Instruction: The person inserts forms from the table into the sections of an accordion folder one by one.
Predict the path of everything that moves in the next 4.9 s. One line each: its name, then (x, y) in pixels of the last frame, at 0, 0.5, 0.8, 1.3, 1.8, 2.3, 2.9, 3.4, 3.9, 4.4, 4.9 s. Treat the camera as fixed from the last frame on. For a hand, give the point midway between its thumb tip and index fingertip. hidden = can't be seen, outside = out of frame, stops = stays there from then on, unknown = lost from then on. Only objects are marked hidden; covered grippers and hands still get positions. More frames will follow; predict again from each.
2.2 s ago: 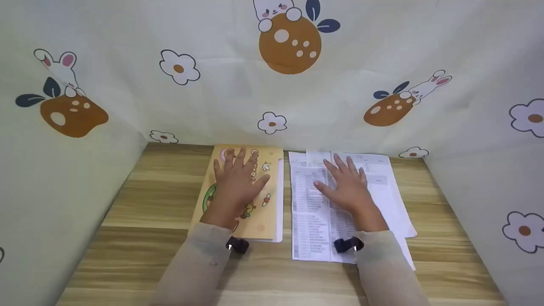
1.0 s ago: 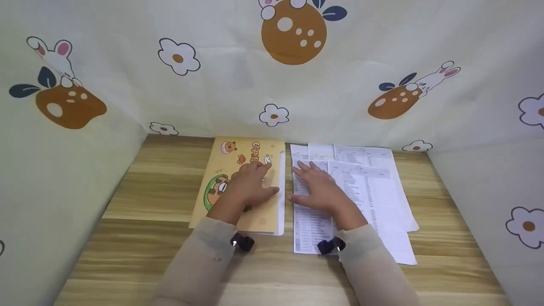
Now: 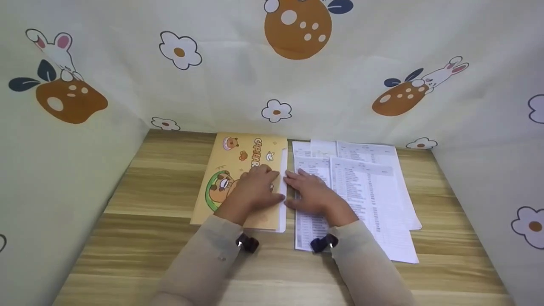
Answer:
left hand: (278, 187) (277, 188) (278, 188) (282, 185) (282, 185) (280, 176) (270, 165) (264, 160) (248, 151) (248, 147) (241, 144)

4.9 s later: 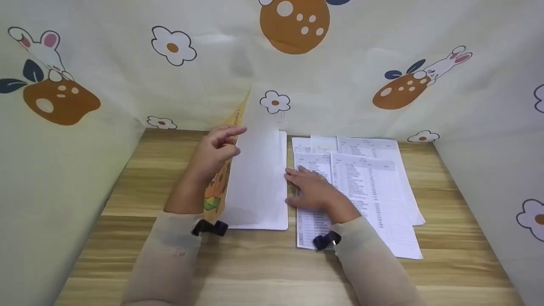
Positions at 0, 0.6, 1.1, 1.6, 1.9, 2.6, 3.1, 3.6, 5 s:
left hand: (239, 142) (248, 145) (247, 144) (250, 142) (244, 142) (239, 142) (235, 142) stops

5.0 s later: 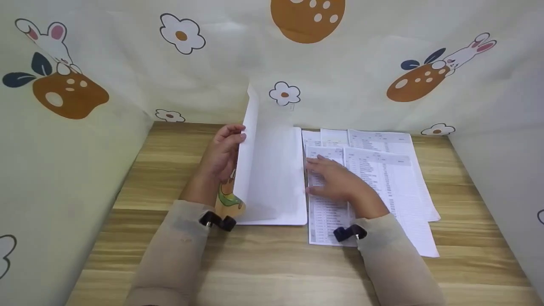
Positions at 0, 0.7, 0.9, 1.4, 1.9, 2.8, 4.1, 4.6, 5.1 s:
white printed form: (384, 198) (384, 198) (384, 198) (384, 198) (384, 198) (383, 201) (359, 151) (329, 140) (316, 141)
right hand: (303, 180) (359, 175) (373, 178) (400, 191) (403, 192) (415, 183) (394, 142) (366, 127) (354, 125)

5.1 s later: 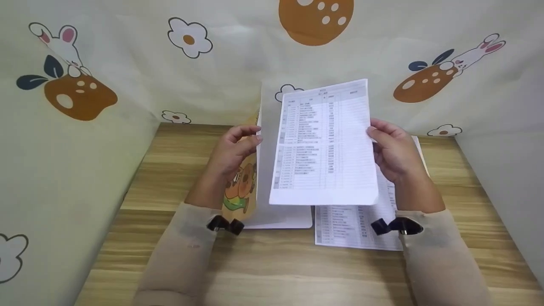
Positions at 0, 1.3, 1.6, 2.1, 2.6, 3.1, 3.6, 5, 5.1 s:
white printed form: (324, 143) (291, 154) (281, 157) (273, 160) (271, 162) stops
right hand: (361, 126) (318, 129) (306, 134) (294, 139) (292, 148) (289, 162) (285, 167) (378, 171) (378, 174)

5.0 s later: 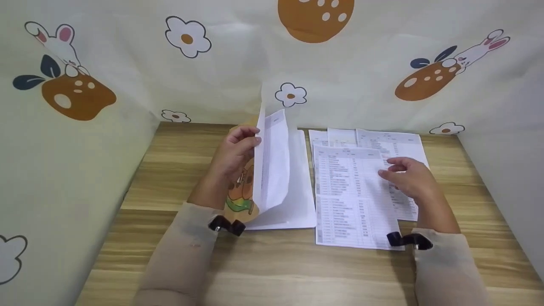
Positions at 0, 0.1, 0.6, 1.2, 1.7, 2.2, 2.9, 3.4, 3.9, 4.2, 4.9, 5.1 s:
white printed form: (354, 195) (354, 195) (354, 195) (358, 197) (362, 195) (364, 175) (369, 154) (348, 152) (347, 145) (342, 153) (331, 156) (327, 155)
right hand: (379, 170) (379, 173) (375, 183) (376, 183) (389, 175) (396, 163) (401, 151) (382, 146) (382, 137) (379, 139) (367, 135) (361, 134)

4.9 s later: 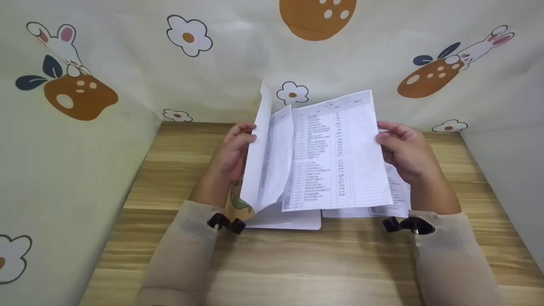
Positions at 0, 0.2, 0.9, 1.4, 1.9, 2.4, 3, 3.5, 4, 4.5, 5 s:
white printed form: (334, 154) (329, 153) (324, 150) (317, 155) (302, 159) (291, 161) (285, 162) stops
right hand: (370, 133) (364, 132) (360, 129) (352, 134) (333, 138) (316, 142) (306, 144) (306, 145) (340, 146) (400, 150) (421, 160)

